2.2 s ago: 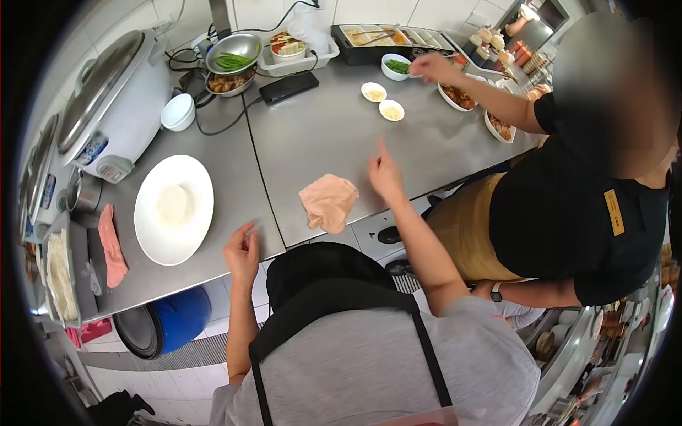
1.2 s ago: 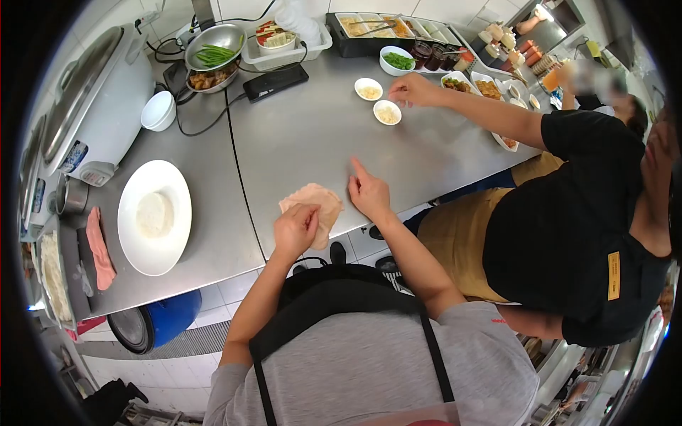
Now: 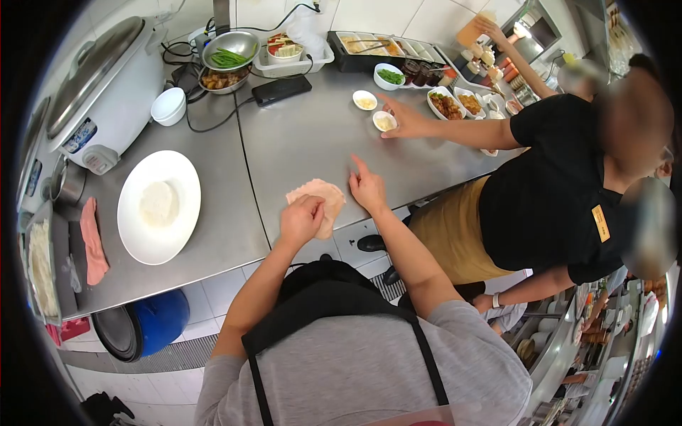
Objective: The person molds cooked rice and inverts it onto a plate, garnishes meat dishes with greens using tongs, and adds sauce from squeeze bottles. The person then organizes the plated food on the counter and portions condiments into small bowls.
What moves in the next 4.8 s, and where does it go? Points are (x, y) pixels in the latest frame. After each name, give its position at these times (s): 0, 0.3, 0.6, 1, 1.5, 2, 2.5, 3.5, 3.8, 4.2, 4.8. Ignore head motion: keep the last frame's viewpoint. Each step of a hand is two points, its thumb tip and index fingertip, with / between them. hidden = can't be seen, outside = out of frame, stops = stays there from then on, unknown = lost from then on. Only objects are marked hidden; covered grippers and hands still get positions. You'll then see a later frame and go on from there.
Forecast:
peach cleaning cloth: (319, 203) (319, 203) (319, 203) (304, 163) (339, 125) (311, 206) (305, 213) (288, 174) (287, 173) (285, 173) (303, 166)
metal tongs: (368, 46) (368, 46) (368, 46) (368, 46) (368, 46) (368, 46) (368, 46) (368, 37) (380, 46) (393, 40) (460, 89)
left hand: (320, 202)/(321, 199) (321, 202)/(321, 200) (321, 203)/(321, 197) (303, 149)/(301, 142) (360, 130)/(356, 119) (339, 219)/(335, 206) (335, 223)/(329, 211) (314, 157)/(303, 154) (313, 158)/(301, 156) (315, 158)/(300, 157) (331, 147)/(316, 147)
right hand: (352, 171)/(354, 154) (353, 172)/(354, 161) (354, 162)/(355, 159) (350, 163)/(351, 160) (361, 161)/(361, 158) (378, 168)/(372, 172) (370, 172)/(367, 177) (376, 40)/(380, 34) (375, 52)/(383, 43) (396, 45)/(399, 37) (463, 92)/(471, 91)

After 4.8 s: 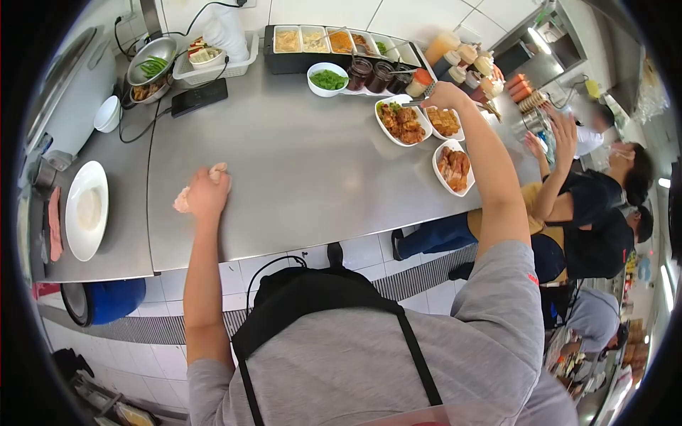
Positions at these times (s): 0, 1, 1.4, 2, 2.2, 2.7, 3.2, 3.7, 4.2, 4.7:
peach cleaning cloth: (200, 187) (245, 166) stops
metal tongs: (418, 100) (436, 105) (430, 108) (415, 94) (412, 98) (427, 85) (431, 108) (429, 109) (429, 108) (407, 96)
left hand: (220, 171)/(207, 169) (264, 150)/(248, 151) stops
right hand: (424, 104)/(438, 104) (440, 107)/(440, 97) (435, 112)/(433, 99) (418, 95)/(428, 91) (410, 95)/(418, 95) (433, 81)/(439, 83) (443, 108)/(442, 107) (434, 113)/(430, 103) (435, 113)/(430, 98) (413, 101)/(411, 87)

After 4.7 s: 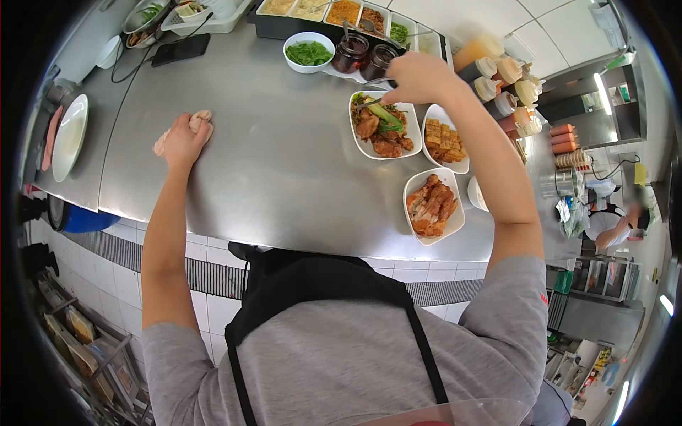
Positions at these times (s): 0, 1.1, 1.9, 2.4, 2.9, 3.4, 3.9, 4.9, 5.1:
peach cleaning cloth: (182, 131) (182, 132) (216, 133) stops
metal tongs: (382, 92) (370, 97) (421, 145) (395, 143) (378, 175) (360, 168) (341, 125) (349, 135) (344, 143)
white square bowl of fried meat and greens: (385, 125) (385, 125) (388, 127) (340, 143) (332, 148) stops
green bok choy piece: (385, 115) (385, 115) (385, 115) (385, 115) (385, 115) (385, 115) (334, 141) stops
left hand: (203, 118)/(191, 117) (203, 119)/(191, 117) (359, 139)/(348, 131) (304, 139)/(310, 121) (294, 154)/(294, 136) (293, 155)/(296, 136) (293, 155)/(294, 138) (271, 230)/(283, 214) (261, 249)/(267, 235)
right hand: (390, 100)/(399, 82) (385, 99)/(388, 89) (430, 155)/(432, 141) (407, 150)/(410, 136) (389, 178)/(392, 160) (363, 186)/(367, 170) (351, 131)/(357, 116) (363, 150)/(373, 124) (363, 160)/(369, 132)

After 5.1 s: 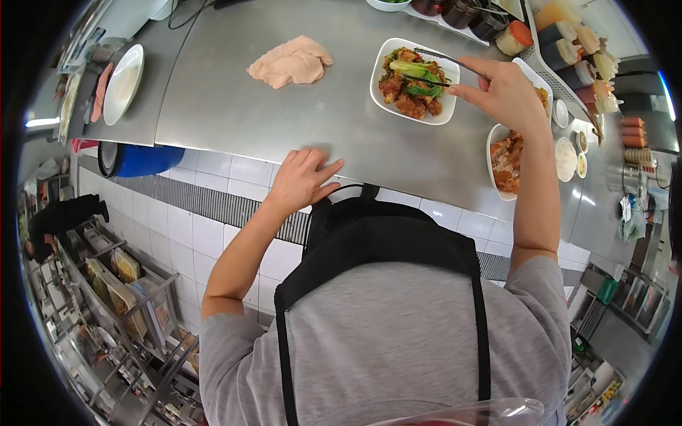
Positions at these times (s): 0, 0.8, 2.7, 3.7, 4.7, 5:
peach cleaning cloth: (290, 62) (290, 62) (302, 62) (235, 39) (366, 72) (378, 31)
metal tongs: (436, 68) (468, 60) (322, 46) outside outside outside
left hand: (332, 178)/(342, 162) (295, 282)/(275, 270) (283, 45)/(287, 36) (235, 45)/(227, 27) (384, 57)/(380, 53) (400, 21)/(399, 21)
right hand: (457, 87)/(462, 63) (481, 65)/(485, 43) (311, 55)/(314, 63) outside (433, 120)/(453, 107) (437, 114)/(454, 102)

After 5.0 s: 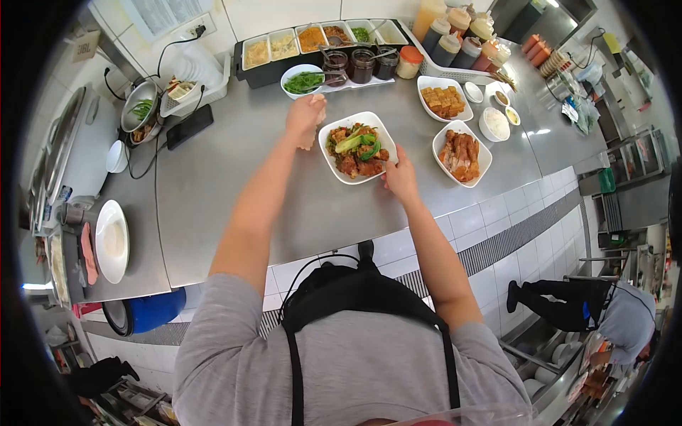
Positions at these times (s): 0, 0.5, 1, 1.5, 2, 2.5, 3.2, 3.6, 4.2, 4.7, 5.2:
peach cleaning cloth: (311, 119) (335, 116) (356, 110) (332, 123) (342, 191) (297, 191) (421, 154) (437, 196) (403, 209) (402, 212) (399, 135)
white square bowl of fried meat and greens: (357, 148) (354, 154) (353, 158) (348, 161) (341, 144) (361, 146) stops
dark sauce squeeze bottle: (435, 33) (435, 33) (435, 33) (435, 33) (435, 33) (435, 33) (435, 33) (435, 33) (428, 49) (538, 67) (516, 161)
left hand: (325, 104)/(324, 104) (346, 122)/(342, 116) (368, 107)/(369, 110) (343, 128)/(342, 122) (324, 159)/(342, 148) (278, 168)/(294, 172) (439, 138)/(430, 143) (440, 166)/(440, 182) (429, 181)/(423, 179) (428, 180)/(423, 179) (441, 139)/(431, 127)
right hand: (389, 160)/(394, 143) (389, 154)/(386, 134) (388, 138)/(384, 121) (381, 173)/(382, 154) (375, 164)/(373, 145) (389, 166)/(396, 151) (488, 150)/(481, 149) (492, 60)/(492, 51) (434, 56)/(442, 45) (563, 67)/(556, 54) (515, 160)/(529, 145)

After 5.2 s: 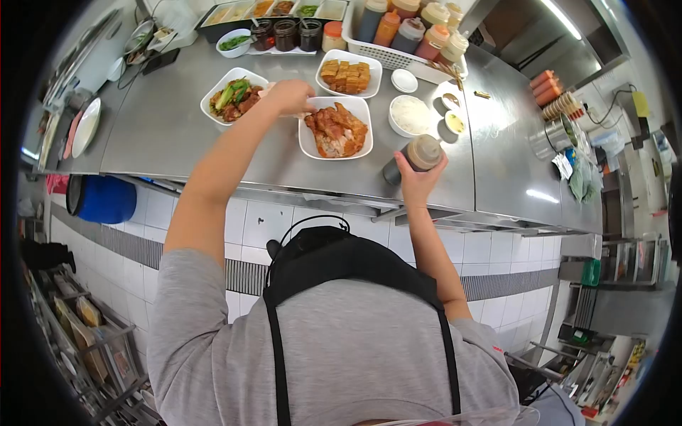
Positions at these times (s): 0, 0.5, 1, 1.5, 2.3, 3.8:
peach cleaning cloth: (269, 94) (262, 92) (245, 153) stops
dark sauce squeeze bottle: (413, 160) (412, 156) (417, 151) (410, 153) (394, 116) (412, 42)
left hand: (314, 107)/(312, 95) (305, 94)/(295, 93) (328, 153)/(331, 147) (355, 162)/(361, 160) (233, 295)/(216, 291) (281, 90)/(281, 85)
right hand: (395, 150)/(434, 141) (392, 165)/(424, 137) (398, 153)/(431, 135) (394, 163)/(426, 131) (389, 135)/(405, 93) (395, 39)/(420, 21)

